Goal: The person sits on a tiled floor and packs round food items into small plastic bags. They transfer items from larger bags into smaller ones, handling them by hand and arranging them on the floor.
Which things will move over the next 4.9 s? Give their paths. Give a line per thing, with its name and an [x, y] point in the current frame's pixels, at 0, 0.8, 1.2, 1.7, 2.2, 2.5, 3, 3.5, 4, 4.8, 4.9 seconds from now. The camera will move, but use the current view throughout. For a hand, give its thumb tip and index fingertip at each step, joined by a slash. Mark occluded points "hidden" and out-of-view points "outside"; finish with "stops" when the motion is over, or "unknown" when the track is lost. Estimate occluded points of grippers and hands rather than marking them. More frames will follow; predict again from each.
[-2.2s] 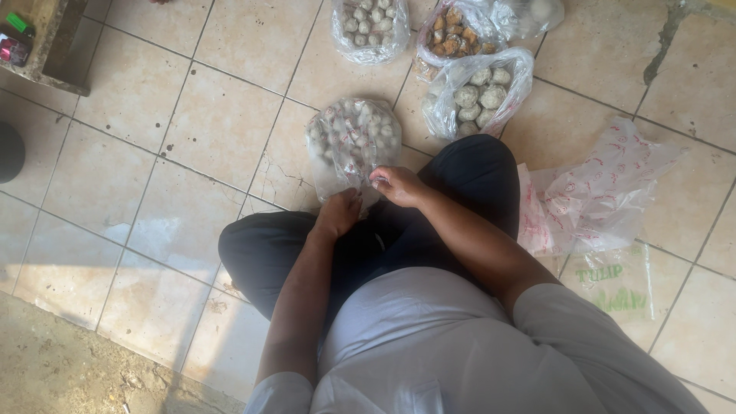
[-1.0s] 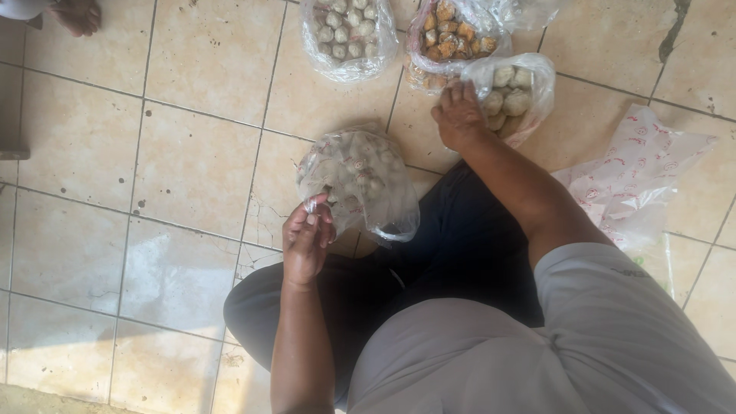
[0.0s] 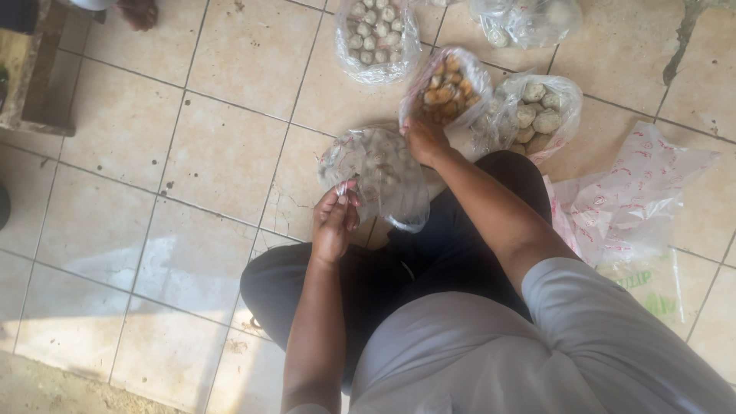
plastic bag of fried tofu pieces: [447, 90] [428, 104] stops
fried tofu piece: hidden hidden hidden [429, 119] [416, 158] [439, 111] hidden hidden hidden hidden hidden
small grey meatball piece: hidden hidden hidden hidden [436, 166] [455, 129] [439, 137] hidden hidden hidden hidden
fried tofu piece: hidden hidden hidden hidden hidden hidden hidden [415, 109] [378, 189] hidden hidden
left hand: [343, 195]/[353, 181] [351, 194]/[356, 172] [355, 189]/[362, 169] [350, 189]/[354, 165] [351, 194]/[354, 169] [354, 192]/[358, 169] [352, 191]/[354, 165] [351, 190]/[352, 164] [353, 187]/[353, 160] [356, 191]/[358, 167] [355, 192]/[358, 167]
right hand: [404, 126]/[408, 123] [413, 170]/[413, 162] [425, 123]/[412, 106] [427, 111]/[426, 108] [432, 158]/[430, 152] [448, 121]/[451, 114] [440, 123]/[440, 121] [418, 116]/[416, 105] [407, 147]/[409, 142] [422, 152]/[423, 150] [419, 142]/[421, 138]

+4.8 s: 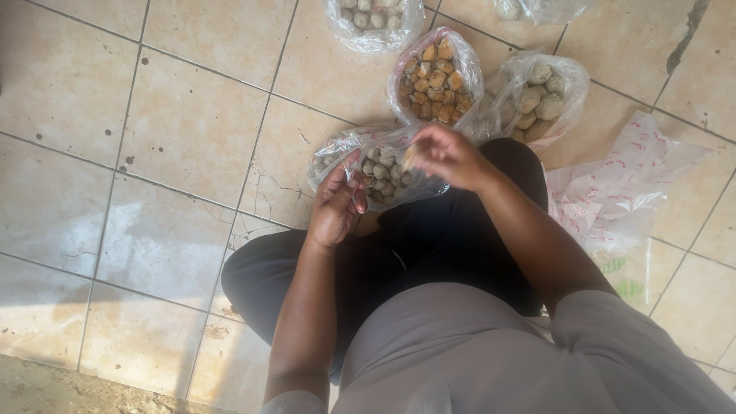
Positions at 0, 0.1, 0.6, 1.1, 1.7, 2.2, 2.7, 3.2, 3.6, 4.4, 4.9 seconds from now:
fried tofu piece: [411, 158] [403, 161] [364, 179] hidden hidden hidden hidden hidden hidden hidden hidden
fried tofu piece: hidden hidden hidden [429, 68] [409, 147] hidden hidden hidden hidden hidden hidden
right hand: [429, 139]/[429, 135] [425, 126]/[427, 120] [438, 105]/[442, 81] [427, 74]/[430, 56] [430, 150]/[423, 141] [439, 82]/[435, 62] [431, 103]/[427, 93] [466, 78]/[467, 64] [435, 98]/[434, 92] [437, 103]/[443, 97] [434, 104]/[433, 83]

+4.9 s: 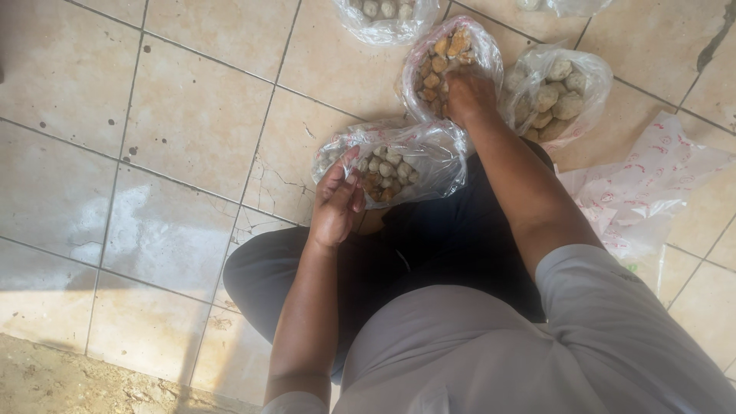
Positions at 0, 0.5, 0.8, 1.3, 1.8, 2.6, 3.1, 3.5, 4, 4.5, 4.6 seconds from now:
fried tofu piece: [451, 78] [384, 172] [384, 172] hidden hidden hidden hidden hidden hidden hidden hidden
fried tofu piece: hidden hidden hidden hidden [463, 45] [454, 44] [417, 152] hidden hidden hidden hidden
fried tofu piece: hidden hidden hidden hidden hidden hidden hidden [431, 66] [425, 132] hidden hidden
right hand: [451, 104]/[452, 81] [430, 143]/[431, 125] [439, 100]/[425, 92] [443, 124]/[446, 109] [453, 81]/[443, 63] [442, 72]/[438, 51] [439, 130]/[441, 117] [428, 74]/[435, 58] [440, 127]/[436, 107] [463, 57]/[464, 25] [465, 56]/[465, 28]

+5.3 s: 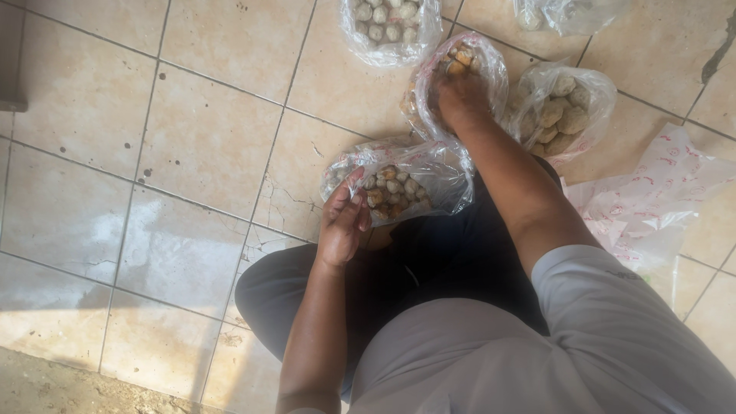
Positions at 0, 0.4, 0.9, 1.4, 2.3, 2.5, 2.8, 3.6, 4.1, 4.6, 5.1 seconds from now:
fried tofu piece: hidden hidden hidden hidden [475, 107] [420, 169] [386, 166] hidden hidden hidden hidden
fried tofu piece: hidden hidden hidden hidden hidden hidden hidden [433, 107] [474, 94] hidden hidden
fried tofu piece: hidden hidden hidden hidden hidden hidden hidden hidden hidden [427, 89] [529, 74]
right hand: [446, 89]/[442, 82] [453, 130]/[452, 122] [422, 84]/[423, 73] [423, 176]/[415, 159] [473, 117]/[474, 91] [443, 162]/[435, 145] [449, 83]/[447, 59] [436, 97]/[434, 97] [473, 85]/[482, 77] [423, 90]/[428, 80] [516, 81]/[529, 68]

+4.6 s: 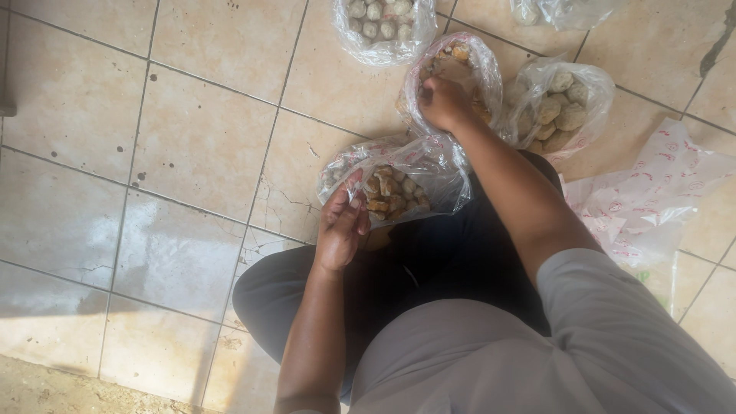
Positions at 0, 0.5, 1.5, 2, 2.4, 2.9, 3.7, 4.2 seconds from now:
clear plastic packing bag with small meatballs: [394, 182] [395, 186] [394, 184] [371, 197] [351, 219] [366, 243] [330, 236] [272, 205]
fried tofu piece: [425, 94] [528, 80] hidden hidden hidden hidden hidden hidden
left hand: [358, 203]/[359, 174] [362, 208]/[364, 177] [363, 207]/[363, 177] [332, 218]/[338, 207] [275, 224]/[284, 215] [313, 256]/[314, 253] [356, 207]/[348, 183] [201, 122]/[216, 122]
right hand: [422, 96]/[426, 85] [515, 87]/[528, 74] [517, 63]/[525, 56] [417, 175]/[409, 165] [430, 232]/[439, 203] [401, 202]/[405, 177] [349, 205]/[351, 200] [449, 150]/[450, 139]

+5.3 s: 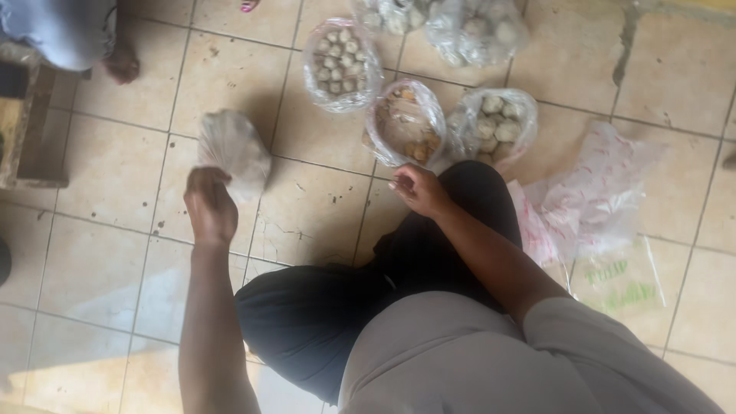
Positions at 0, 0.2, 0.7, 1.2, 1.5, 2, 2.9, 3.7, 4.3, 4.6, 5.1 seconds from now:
clear plastic packing bag with small meatballs: [235, 155] [338, 195] [359, 220] [361, 211] [358, 200] [331, 200] [329, 217] [338, 218] [326, 240] [344, 218] [336, 207]
large grey meatball: hidden hidden hidden hidden [491, 124] [490, 127] [348, 230] hidden hidden hidden hidden
left hand: [210, 186]/[223, 184] [318, 222]/[325, 221] [299, 232]/[308, 229] [312, 257]/[320, 246] [289, 247]/[296, 220] [263, 240]/[282, 204] [257, 258]/[279, 217] [264, 255]/[284, 221] [257, 276]/[278, 238] [261, 268]/[285, 230] [260, 252]/[283, 218]
right hand: [392, 182]/[397, 174] [388, 196]/[391, 187] [401, 159]/[397, 172] [494, 142]/[498, 116] [487, 138]/[491, 116] [473, 110]/[478, 101] [386, 192]/[374, 191] [468, 157]/[480, 119] [468, 152]/[469, 134] [471, 159]/[485, 129] [473, 150]/[478, 135]

